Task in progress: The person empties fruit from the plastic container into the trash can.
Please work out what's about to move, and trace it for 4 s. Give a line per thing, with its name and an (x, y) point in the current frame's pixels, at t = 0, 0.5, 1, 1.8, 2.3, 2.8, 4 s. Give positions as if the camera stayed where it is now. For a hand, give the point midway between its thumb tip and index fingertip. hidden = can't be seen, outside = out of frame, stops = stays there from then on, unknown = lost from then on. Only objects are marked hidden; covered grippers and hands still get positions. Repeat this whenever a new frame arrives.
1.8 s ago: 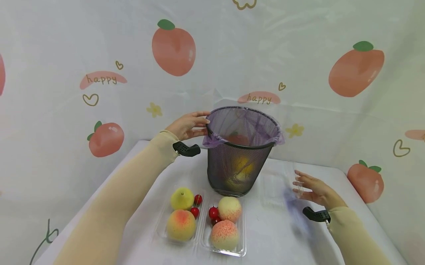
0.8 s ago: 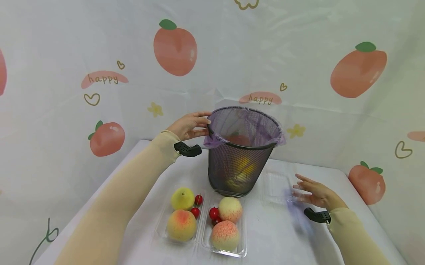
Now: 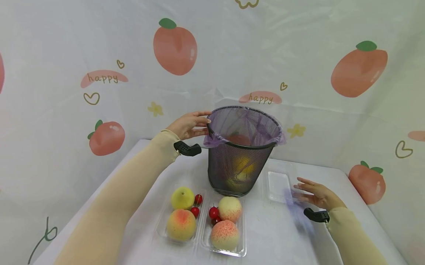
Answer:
right hand: (298, 184) (298, 185) (299, 185) (310, 176) (309, 169) (289, 173) (248, 206)

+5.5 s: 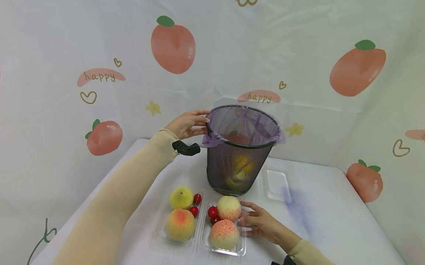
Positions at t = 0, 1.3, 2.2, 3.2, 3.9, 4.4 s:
clear plastic container: (224, 225) (226, 224) (227, 226) (242, 224) (256, 221) (271, 215)
pale yellow and pink peach: (229, 208) (229, 207) (228, 208) (242, 206) (256, 202) (268, 197)
pink speckled peach: (224, 234) (225, 235) (224, 238) (239, 235) (254, 233) (266, 226)
red cherry tomato: (213, 212) (213, 215) (213, 217) (227, 213) (241, 210) (252, 203)
red cherry tomato: (215, 219) (215, 222) hidden (228, 220) (241, 217) (252, 211)
right hand: (239, 212) (240, 207) (241, 210) (256, 207) (271, 204) (283, 200)

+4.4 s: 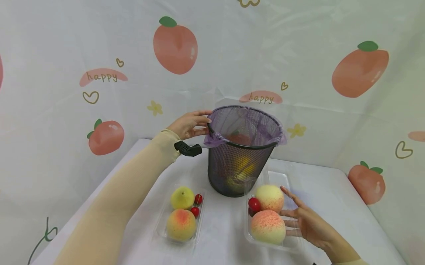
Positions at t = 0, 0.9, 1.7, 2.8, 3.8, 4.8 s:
clear plastic container: (272, 216) (294, 208) (308, 197) (320, 175) (308, 143) (296, 123)
pale yellow and pink peach: (269, 198) (289, 189) (304, 178) (316, 156) (306, 126) (299, 106)
pink speckled peach: (268, 227) (290, 219) (304, 207) (314, 183) (302, 150) (288, 127)
red cherry tomato: (254, 204) (273, 194) (287, 184) (297, 160) (287, 131) (277, 109)
red cherry tomato: (253, 212) (272, 203) (286, 192) (294, 169) (283, 140) hidden
right hand: (285, 201) (307, 192) (323, 184) (335, 163) (325, 130) (316, 107)

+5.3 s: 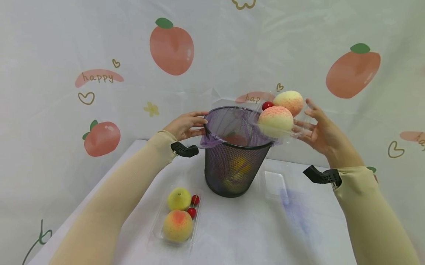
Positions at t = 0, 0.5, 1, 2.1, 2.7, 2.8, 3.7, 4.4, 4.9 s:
clear plastic container: (284, 118) (280, 115) (274, 113) (265, 111) (263, 111) (262, 111) (260, 110) (259, 110) (264, 104)
pale yellow and pink peach: (288, 103) (283, 100) (279, 98) (267, 98) (264, 99) (264, 99) (259, 98) (248, 103) hidden
pink speckled peach: (276, 122) (273, 120) (269, 120) (260, 121) (259, 123) (258, 123) (257, 123) (257, 124) (260, 120)
red cherry tomato: (268, 106) (264, 105) (261, 106) (252, 109) (249, 111) (249, 111) (247, 112) hidden hidden
right hand: (305, 102) (302, 98) (297, 95) (283, 92) (278, 93) (278, 93) (273, 90) (272, 89) (277, 86)

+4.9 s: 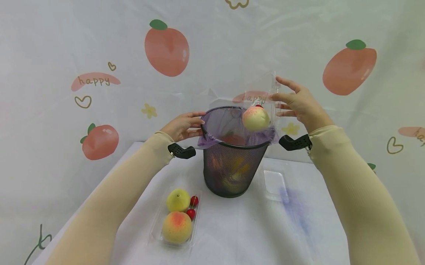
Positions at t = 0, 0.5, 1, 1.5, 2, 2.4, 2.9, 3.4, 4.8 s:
clear plastic container: (260, 103) (259, 102) (257, 102) (255, 102) (254, 101) (256, 98) (259, 99) (268, 98) (290, 106)
red cherry tomato: (258, 106) (260, 106) (259, 106) (258, 107) (257, 107) (250, 124) hidden hidden hidden
right hand: (272, 85) (270, 84) (268, 85) (265, 85) (263, 85) (266, 82) (270, 83) (282, 82) (309, 92)

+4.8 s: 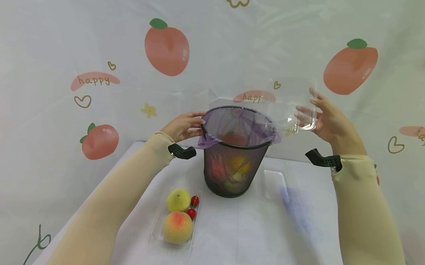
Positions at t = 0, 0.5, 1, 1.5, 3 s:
clear plastic container: (291, 105) (298, 111) (306, 117) (313, 128) (323, 170)
right hand: (310, 91) (317, 99) (327, 108) (334, 120) (339, 161)

